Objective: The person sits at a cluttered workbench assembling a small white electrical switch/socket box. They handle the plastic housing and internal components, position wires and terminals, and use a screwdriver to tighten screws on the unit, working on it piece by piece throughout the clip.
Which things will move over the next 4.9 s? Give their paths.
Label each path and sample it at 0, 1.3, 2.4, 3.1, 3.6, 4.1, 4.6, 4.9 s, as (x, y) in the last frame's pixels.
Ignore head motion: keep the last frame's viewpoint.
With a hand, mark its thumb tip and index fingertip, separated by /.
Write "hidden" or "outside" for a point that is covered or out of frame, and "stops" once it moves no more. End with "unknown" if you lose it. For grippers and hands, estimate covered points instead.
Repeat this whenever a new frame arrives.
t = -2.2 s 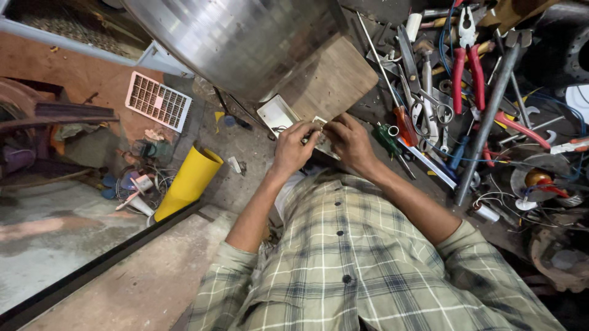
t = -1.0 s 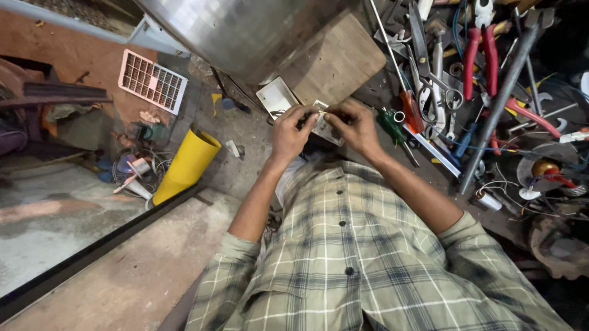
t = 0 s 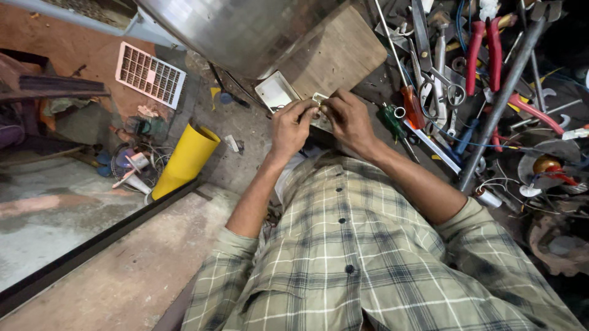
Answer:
white switch plate with terminals: (322, 114) (330, 121) (321, 124) (321, 124) (320, 124) (321, 126) (321, 123) (321, 116)
left hand: (314, 110)/(315, 102) (317, 114)/(317, 107) (311, 121)/(307, 116) (310, 119)/(308, 113) (310, 119)/(309, 115) (310, 116)/(310, 110) (313, 122)/(311, 116) (318, 119)/(320, 110)
right hand: (323, 110)/(324, 104) (329, 112)/(330, 117) (321, 123)/(323, 119) (323, 118)/(323, 111) (325, 123)/(322, 113) (321, 117)/(323, 114) (324, 124)/(323, 118) (332, 123)/(324, 117)

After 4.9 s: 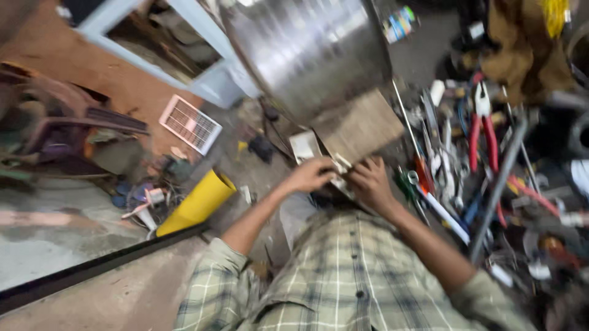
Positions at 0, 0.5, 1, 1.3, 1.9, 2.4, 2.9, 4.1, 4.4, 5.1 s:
left hand: (338, 177)/(341, 169) (329, 172)/(329, 168) (328, 182)/(329, 177) (329, 183)/(331, 178) (329, 180)/(331, 176) (329, 178)/(331, 173) (332, 178)/(333, 175) (332, 178)/(333, 174) (329, 180)/(331, 177) (338, 186)/(341, 179)
right hand: (350, 182)/(344, 175) (338, 176)/(340, 171) (339, 192)/(338, 186) (339, 192)/(340, 184) (336, 192)/(337, 179) (332, 186)/(335, 177) (338, 197)/(342, 176) (345, 189)/(346, 179) (345, 192)/(343, 179) (343, 190)/(346, 186)

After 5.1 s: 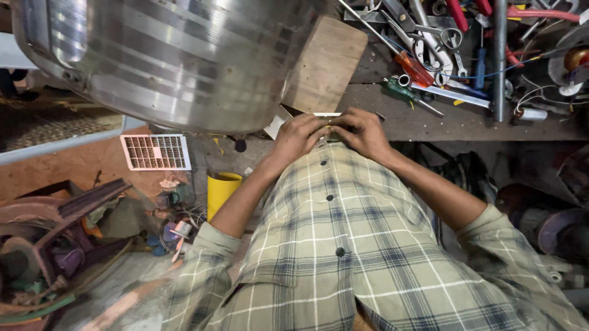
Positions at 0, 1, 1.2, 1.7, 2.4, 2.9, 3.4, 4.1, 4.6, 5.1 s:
left hand: (328, 131)/(327, 122) (316, 134)/(313, 127) (330, 133)/(329, 124) (320, 136)/(315, 132) (327, 129)/(327, 123) (320, 129)/(314, 124) (307, 130)/(308, 123) (316, 127)/(317, 121) stops

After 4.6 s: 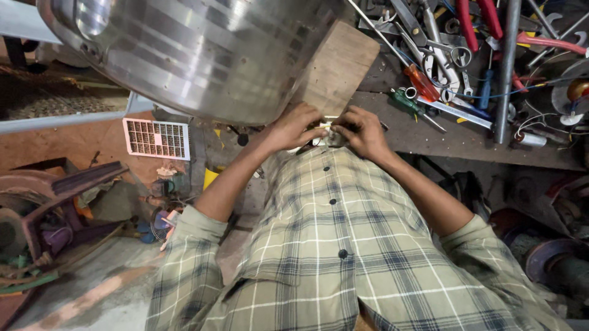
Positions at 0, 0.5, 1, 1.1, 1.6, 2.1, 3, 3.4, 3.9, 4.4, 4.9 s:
left hand: (325, 134)/(321, 124) (324, 131)/(322, 125) (320, 131)/(320, 126) (316, 133)/(315, 129) (304, 134)/(303, 124) (313, 129)/(310, 121) (312, 125)/(311, 121) (316, 137)/(314, 128) (316, 144)/(312, 141) (309, 137)/(306, 133) (308, 124)/(310, 117)
right hand: (335, 130)/(338, 125) (332, 133)/(330, 124) (334, 133)/(334, 126) (335, 134)/(335, 127) (335, 125)/(338, 122) (333, 125)/(335, 120) (333, 122)/(334, 121) (325, 143)/(320, 129) (325, 153)/(321, 138) (328, 141)/(326, 128) (322, 136)/(318, 123)

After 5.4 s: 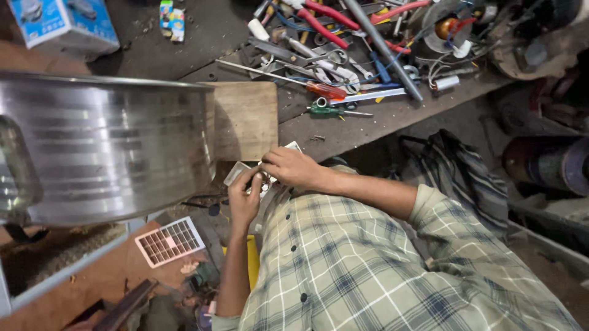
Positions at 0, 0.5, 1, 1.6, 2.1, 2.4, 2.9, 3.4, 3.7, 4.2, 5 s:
left hand: (259, 176)/(260, 168) (269, 179)/(265, 169) (264, 172)/(260, 162) (268, 177)/(268, 173) (270, 177)/(271, 168) (276, 173)/(277, 167) (279, 171)/(273, 168) (274, 169)/(271, 167) (267, 172)/(264, 168) stops
right hand: (273, 179)/(264, 168) (270, 175)/(273, 164) (265, 170)/(266, 163) (270, 171)/(271, 163) (278, 175)/(276, 164) (290, 173)/(279, 159) (291, 168)/(284, 162) (286, 164)/(282, 157) (283, 163)/(279, 156) (277, 166)/(270, 162) (277, 166)/(273, 160)

